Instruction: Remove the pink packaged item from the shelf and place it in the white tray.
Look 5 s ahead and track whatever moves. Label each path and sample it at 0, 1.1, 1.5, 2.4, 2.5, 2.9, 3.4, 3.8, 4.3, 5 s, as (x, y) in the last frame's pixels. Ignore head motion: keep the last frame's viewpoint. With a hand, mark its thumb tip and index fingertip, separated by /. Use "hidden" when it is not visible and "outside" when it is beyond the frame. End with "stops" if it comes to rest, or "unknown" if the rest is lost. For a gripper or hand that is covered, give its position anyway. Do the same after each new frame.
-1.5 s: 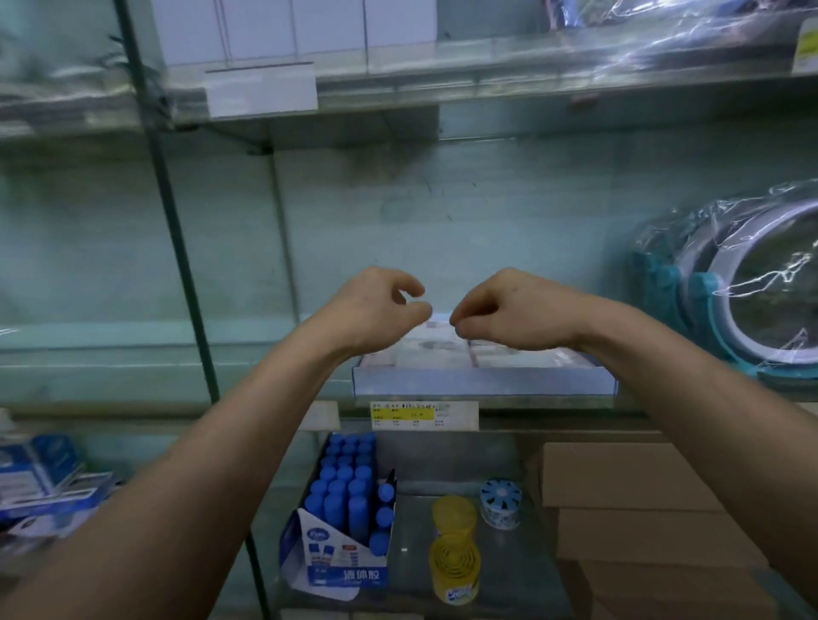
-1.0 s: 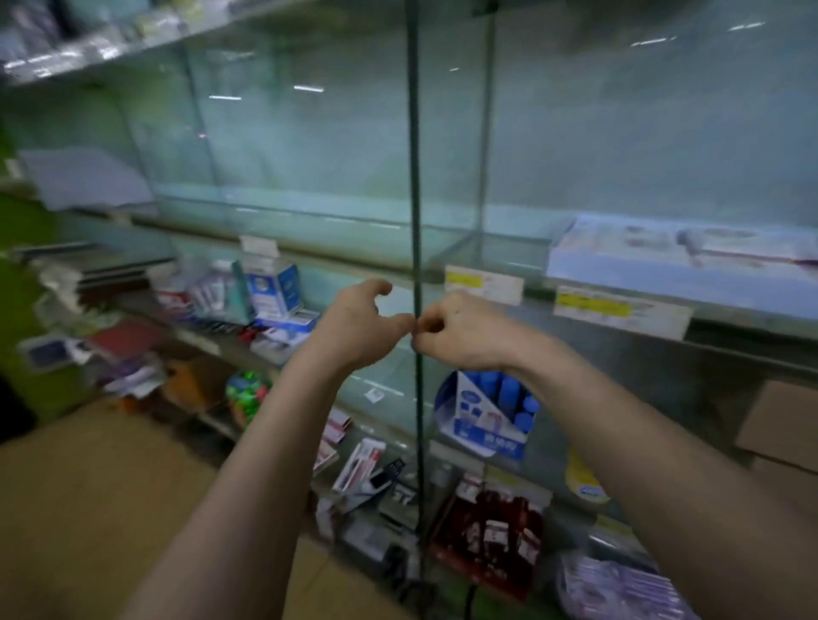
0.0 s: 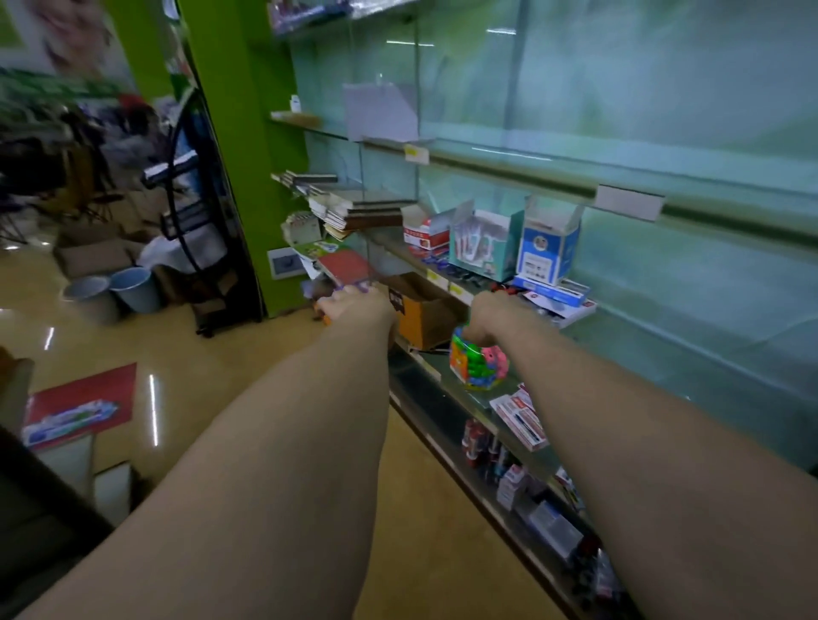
pink flat packaged item: hidden (404, 122) (404, 122) (409, 133) (411, 136) (412, 138) (426, 117) (455, 117) (498, 111) (556, 184)
left hand: (387, 342)/(366, 291) (370, 157)/(365, 123) (381, 130)/(374, 108) (401, 136)/(400, 122) (404, 139)/(404, 127) (404, 130)/(404, 127) (421, 99)/(421, 109) (444, 121)/(450, 122) (492, 110)/(478, 113) (537, 156)/(533, 163)
right hand: (465, 333)/(481, 322) (405, 145)/(416, 128) (422, 118)/(429, 105) (423, 132)/(420, 125) (424, 134)/(421, 128) (420, 134)/(418, 136) (433, 116)/(435, 121) (467, 112)/(459, 118) (493, 110)/(503, 107) (560, 164)/(591, 171)

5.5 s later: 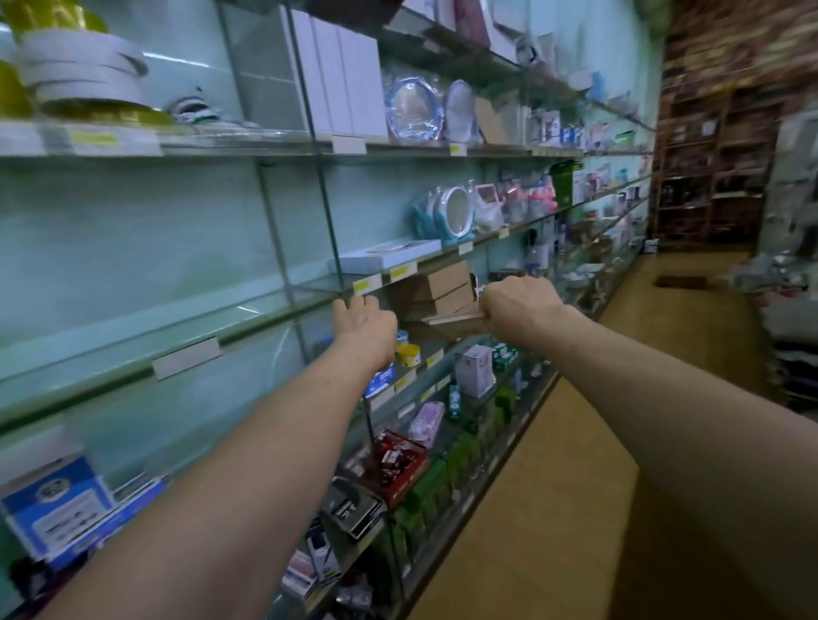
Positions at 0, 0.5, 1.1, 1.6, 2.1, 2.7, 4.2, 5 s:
pink flat packaged item: (458, 323) (495, 290) (492, 269) (493, 242) (460, 220) (408, 215) (380, 244) (381, 249)
left hand: (380, 339)/(383, 318) (441, 299)/(442, 284) (453, 276)/(453, 263) (467, 251)/(463, 240) (439, 231)/(423, 224) (395, 217)/(397, 222) (374, 248)/(367, 251) (378, 261)/(368, 264)
right hand: (493, 308)/(489, 307) (521, 285)/(518, 286) (509, 261)/(507, 262) (511, 233)/(508, 238) (467, 220)/(477, 222) (414, 210)/(410, 204) (390, 235)/(379, 240) (390, 246)/(380, 247)

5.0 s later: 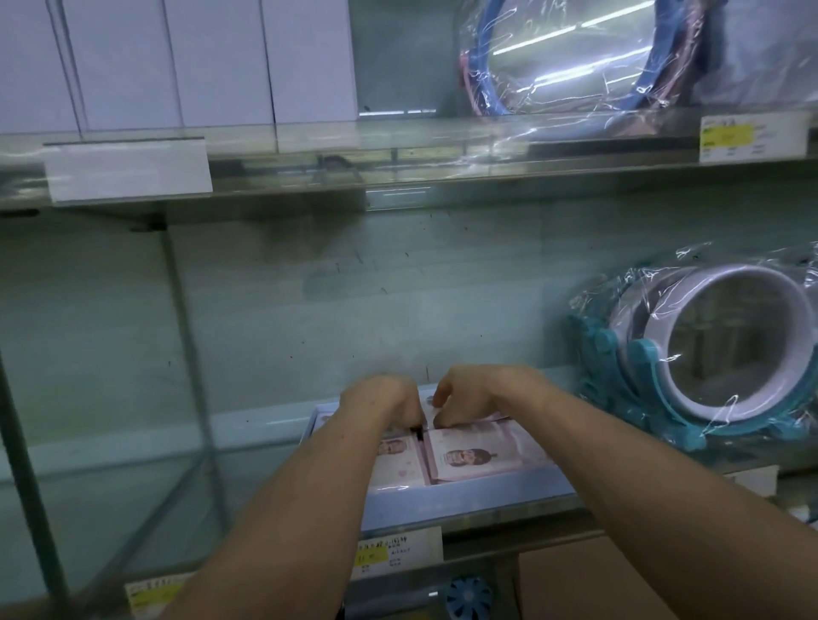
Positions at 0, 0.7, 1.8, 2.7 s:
pink flat packaged item: (432, 407) (463, 409) (439, 416) (444, 418)
left hand: (418, 432)/(403, 428) (432, 421)/(437, 394) (400, 427)/(389, 431) (423, 436)/(409, 426)
right hand: (436, 417)/(434, 401) (495, 411)/(468, 401) (439, 422)/(438, 419) (447, 446)/(443, 424)

